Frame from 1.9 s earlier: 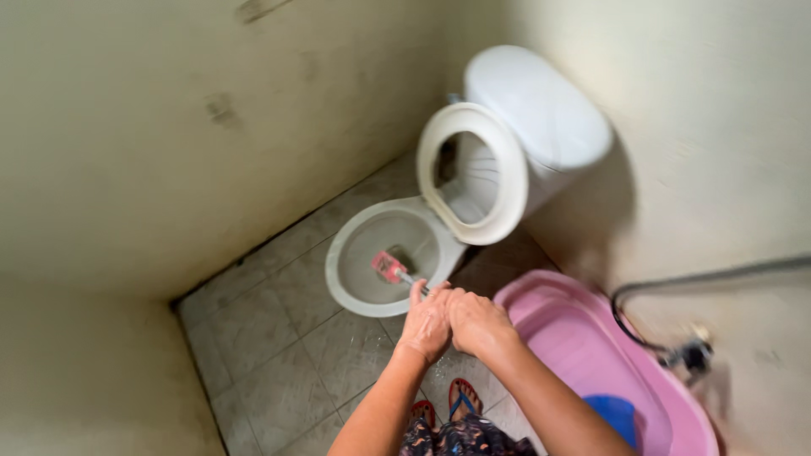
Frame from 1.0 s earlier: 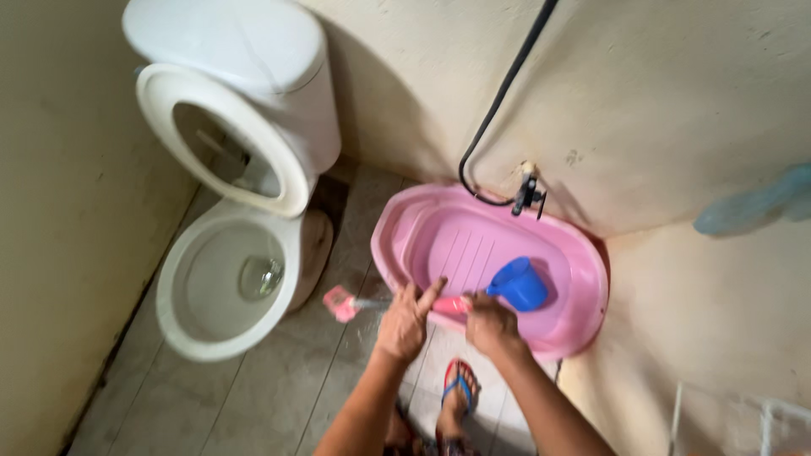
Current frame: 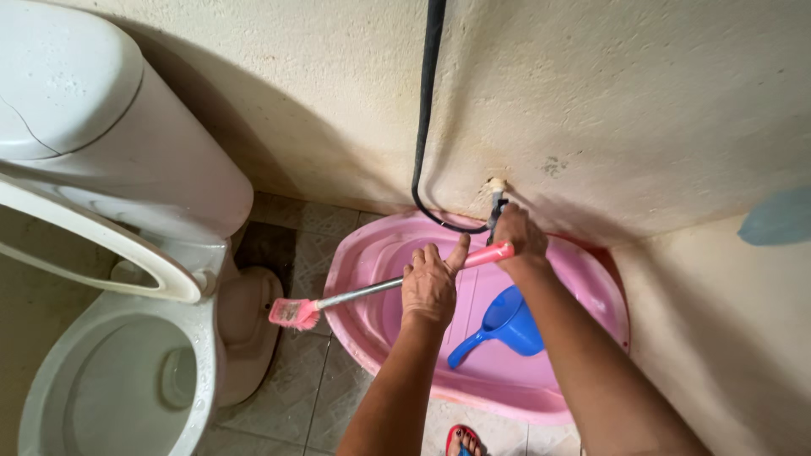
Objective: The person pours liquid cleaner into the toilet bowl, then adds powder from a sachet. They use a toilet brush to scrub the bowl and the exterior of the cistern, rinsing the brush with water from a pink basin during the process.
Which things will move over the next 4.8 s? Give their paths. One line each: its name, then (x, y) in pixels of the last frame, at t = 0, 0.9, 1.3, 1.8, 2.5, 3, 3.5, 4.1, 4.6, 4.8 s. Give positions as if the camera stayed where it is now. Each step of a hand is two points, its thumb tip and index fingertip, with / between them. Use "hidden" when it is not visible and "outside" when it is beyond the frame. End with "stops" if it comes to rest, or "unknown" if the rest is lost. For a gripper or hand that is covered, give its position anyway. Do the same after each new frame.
pink toilet brush with metal shaft: (393, 284) (384, 360) (385, 363) (389, 357) (387, 359) (369, 370) (277, 418) outside outside outside
blue plastic water dipper: (513, 322) (513, 322) (513, 323) (519, 324) (524, 331) (472, 324) (370, 317) (63, 364) outside outside
left hand: (441, 277)/(464, 232) (429, 343)/(447, 303) (423, 345)/(434, 309) (419, 343)/(432, 308) (416, 349)/(433, 314) (399, 359)/(413, 316) (304, 422)/(315, 387) outside outside outside
right hand: (501, 230)/(515, 215) (470, 354)/(468, 340) (462, 352)/(469, 332) (491, 331)/(493, 337) (478, 340)/(493, 333) (481, 352)/(491, 347) (436, 332)/(452, 317) (223, 327)/(257, 312) (48, 140)/(91, 144) (46, 57)/(75, 62)

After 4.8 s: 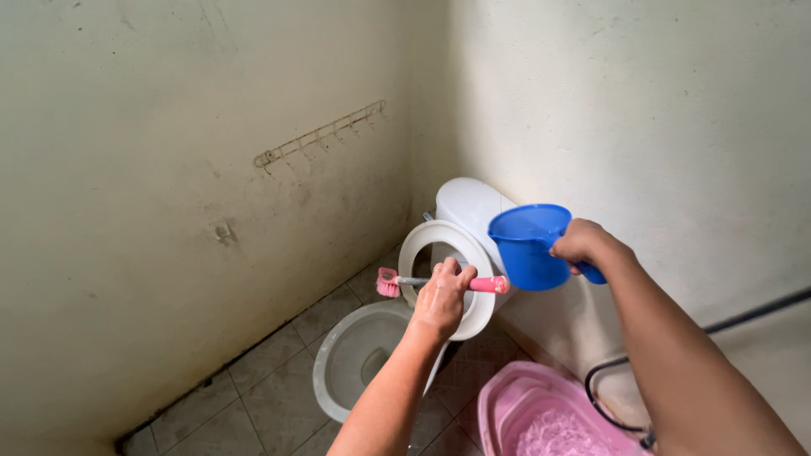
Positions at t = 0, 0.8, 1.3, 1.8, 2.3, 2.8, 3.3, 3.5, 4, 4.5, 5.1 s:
pink toilet brush with metal shaft: (441, 282) (454, 261) (412, 265) (411, 280) (400, 289) (390, 298) (362, 308) (355, 313) (293, 347) (281, 370) (273, 369)
blue plastic water dipper: (532, 246) (537, 226) (525, 237) (504, 267) (508, 273) (486, 310) (467, 309) (448, 309) (411, 312) (372, 314) (350, 346)
left hand: (455, 287)/(471, 277) (473, 264)/(486, 255) (425, 263)/(435, 247) (422, 277)/(433, 265) (413, 288)/(424, 277) (400, 300)/(411, 287) (372, 315)/(384, 300) (365, 320)/(376, 304) (304, 353)/(311, 333) (295, 374)/(301, 352) (289, 370)/(293, 352)
right hand: (554, 254)/(567, 264) (555, 218)/(569, 226) (559, 241)/(578, 249) (519, 260)/(537, 269) (529, 277)/(548, 288) (501, 312)/(518, 319) (486, 318)/(504, 329) (470, 324)/(488, 329) (426, 320)/(438, 318) (394, 319)/(404, 322) (376, 358)/(384, 351)

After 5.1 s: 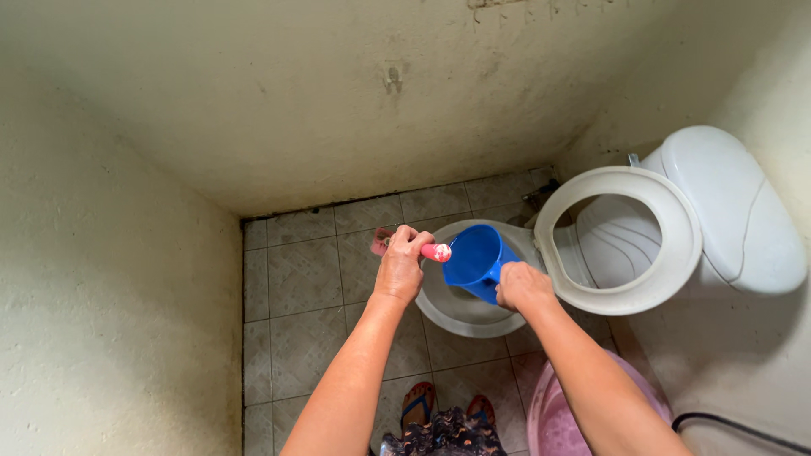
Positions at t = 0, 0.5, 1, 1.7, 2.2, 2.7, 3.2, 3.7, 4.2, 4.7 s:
pink toilet brush with metal shaft: (408, 247) (422, 272) (460, 306) (515, 340) (571, 318) (765, 251) outside outside outside outside
blue plastic water dipper: (480, 263) (486, 317) (543, 350) (596, 345) (619, 325) (779, 243) (767, 230) (791, 233) (774, 234) (747, 213)
left hand: (421, 255)/(433, 242) (431, 283)/(448, 268) (466, 317)/(487, 305) (526, 359)/(539, 352) (566, 338)/(607, 333) (751, 301)/(786, 308) outside outside outside (773, 267)/(758, 218)
right hand: (501, 290)/(510, 287) (508, 349)/(519, 341) (569, 384)/(572, 375) (610, 382)/(612, 371) (627, 358)/(636, 378) (778, 290)/(778, 309) (739, 280)/(760, 290) (784, 265)/(770, 267) outside outside

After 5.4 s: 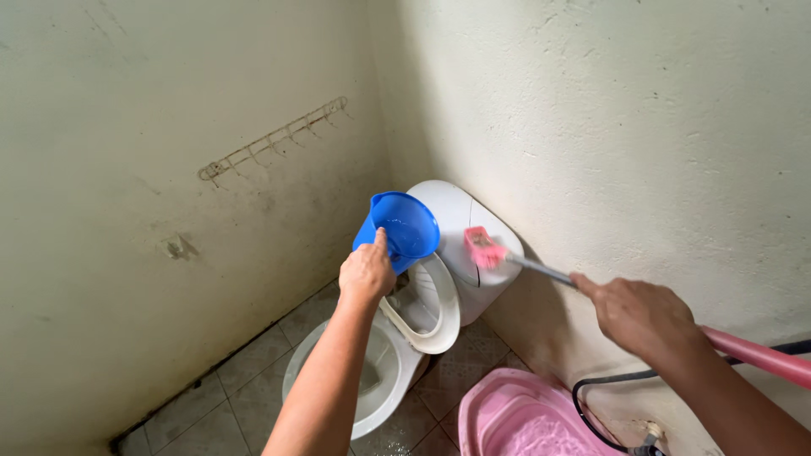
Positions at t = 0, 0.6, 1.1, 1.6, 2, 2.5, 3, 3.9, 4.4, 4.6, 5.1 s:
pink toilet brush with metal shaft: (608, 295) (601, 305) (629, 323) (652, 326) (626, 323) (599, 301) (557, 286) (503, 250) (511, 227) (541, 230) (629, 287)
blue plastic water dipper: (397, 232) (419, 216) (435, 204) (452, 218) (442, 215) (432, 215) (398, 210) (393, 183) (397, 186) (414, 189) (442, 207)
left hand: (379, 264)/(378, 227) (400, 225)/(399, 203) (410, 221)/(414, 223) (427, 232)/(429, 232) (417, 235)/(418, 234) (412, 229)/(413, 232) (382, 222)/(384, 226) (386, 195)/(388, 199) (387, 197)/(391, 200) (403, 198)/(407, 202) (431, 218)/(433, 222)
right hand: (610, 289)/(580, 274) (594, 308)/(572, 279) (631, 325)/(606, 290) (648, 325)/(630, 297) (621, 319)/(599, 291) (584, 297)/(575, 274) (546, 283)/(539, 273) (494, 234)/(481, 222) (496, 219)/(493, 214) (526, 225)/(520, 221) (631, 292)/(605, 269)

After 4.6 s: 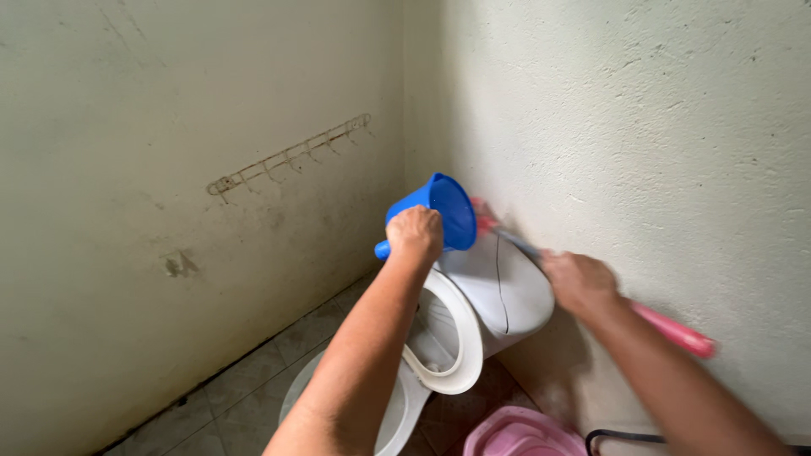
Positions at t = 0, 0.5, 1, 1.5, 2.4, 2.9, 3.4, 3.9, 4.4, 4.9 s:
pink toilet brush with metal shaft: (573, 274) (670, 349) (625, 347) (560, 311) (536, 287) (547, 265) (675, 355) (704, 415) (673, 398) (663, 406)
blue plastic water dipper: (433, 214) (465, 238) (441, 240) (426, 226) (389, 214) (404, 218) (455, 236) (496, 260) (496, 271) (478, 256)
left hand: (427, 228)/(429, 232) (455, 253)/(457, 256) (436, 252)/(437, 255) (423, 236)/(425, 240) (376, 231)/(380, 233) (394, 233)/(399, 236) (442, 253)/(445, 255) (490, 272)/(490, 274) (492, 286)/(491, 285) (478, 270)/(476, 271)
right hand: (557, 268)/(549, 261) (674, 355)/(643, 325) (603, 340)/(585, 323) (546, 300)/(544, 288) (515, 268)/(504, 256) (521, 248)/(537, 273) (681, 362)/(644, 332) (675, 394)/(656, 372) (646, 382)/(651, 387) (631, 373)/(643, 393)

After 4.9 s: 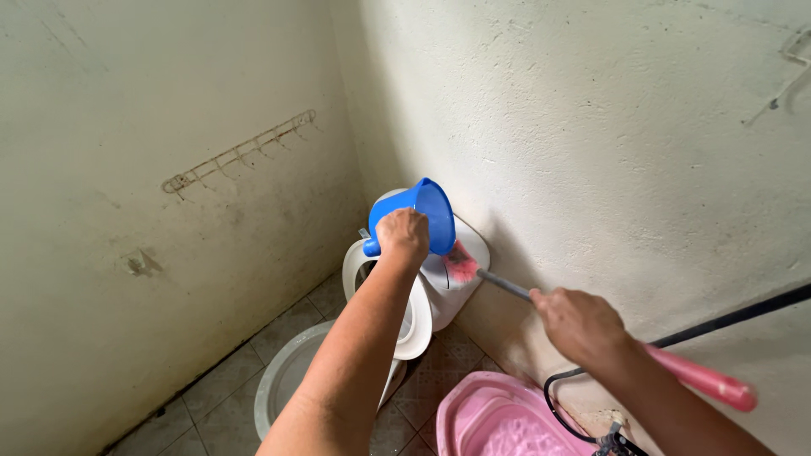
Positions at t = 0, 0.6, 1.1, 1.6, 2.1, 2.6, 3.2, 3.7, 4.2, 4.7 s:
pink toilet brush with metal shaft: (573, 317) (505, 255) (506, 278) (503, 263) (470, 244) (481, 229) (463, 217) (468, 230) (532, 251) (510, 253)
blue plastic water dipper: (414, 219) (390, 212) (369, 214) (358, 208) (362, 192) (350, 193) (337, 188) (347, 184) (366, 186) (390, 187)
left hand: (415, 231)/(415, 234) (389, 226)/(389, 232) (363, 227)/(365, 232) (352, 223)/(356, 225) (362, 205)/(364, 206) (347, 205)/(350, 207) (332, 205)/(334, 205) (344, 197)/(347, 200) (365, 202)/(366, 200) (389, 199)/(390, 198)
right hand: (544, 293)/(559, 311) (488, 250)/(493, 256) (489, 272)/(485, 264) (477, 259)/(481, 261) (445, 229)/(456, 239) (463, 225)/(468, 236) (440, 206)/(452, 223) (447, 221)/(456, 221) (511, 246)/(513, 247) (481, 238)/(489, 246)

